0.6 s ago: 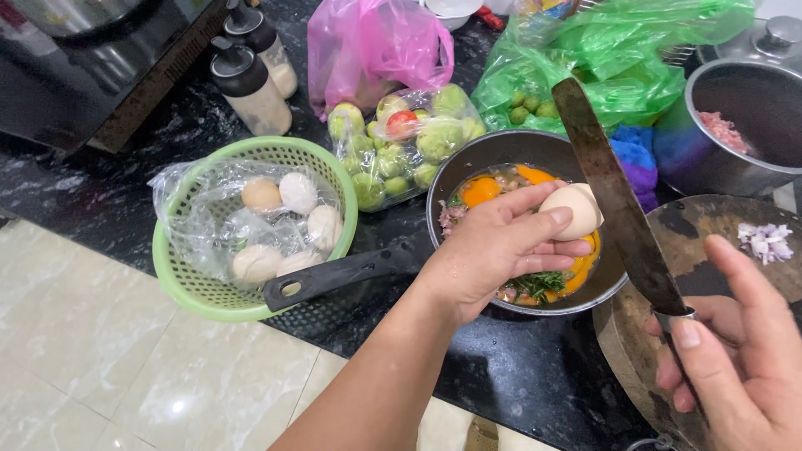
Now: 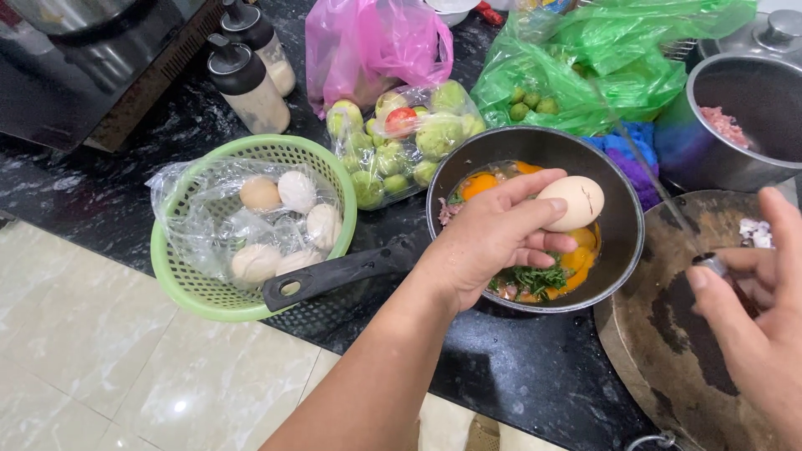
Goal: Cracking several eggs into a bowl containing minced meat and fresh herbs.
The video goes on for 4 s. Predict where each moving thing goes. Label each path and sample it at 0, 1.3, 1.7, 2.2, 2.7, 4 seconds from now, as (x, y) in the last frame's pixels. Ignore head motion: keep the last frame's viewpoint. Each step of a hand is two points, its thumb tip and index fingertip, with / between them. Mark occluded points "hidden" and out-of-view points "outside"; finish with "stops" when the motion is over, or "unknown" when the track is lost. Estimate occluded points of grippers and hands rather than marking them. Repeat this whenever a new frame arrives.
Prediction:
knife with wooden handle: (677, 213) (572, 153) stops
pale egg and its shell: (571, 203) (566, 207) (536, 209) (565, 147) (580, 141) (619, 35)
left hand: (559, 203)/(565, 177) (574, 232)/(566, 183) (541, 231)/(552, 180) (561, 132)/(584, 114) (570, 159)/(608, 106) (575, 19)/outside
right hand: (703, 277)/(775, 202) (578, 211)/(574, 187) (594, 229)/(594, 178) (577, 239)/(576, 146) (577, 234)/(578, 166) (606, 174)/(611, 23)

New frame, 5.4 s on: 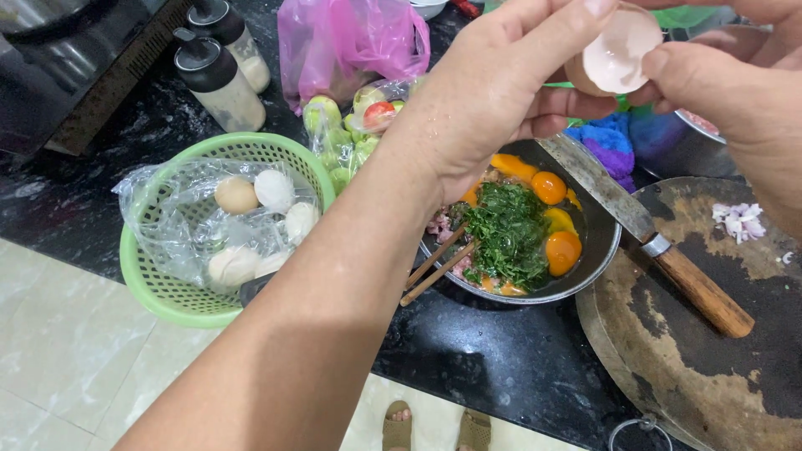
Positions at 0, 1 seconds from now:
pale egg and its shell: (617, 50) (497, 127)
left hand: outside/(618, 21) (508, 159)/(512, 93)
right hand: (650, 56)/(638, 7) (566, 215)/(563, 183)

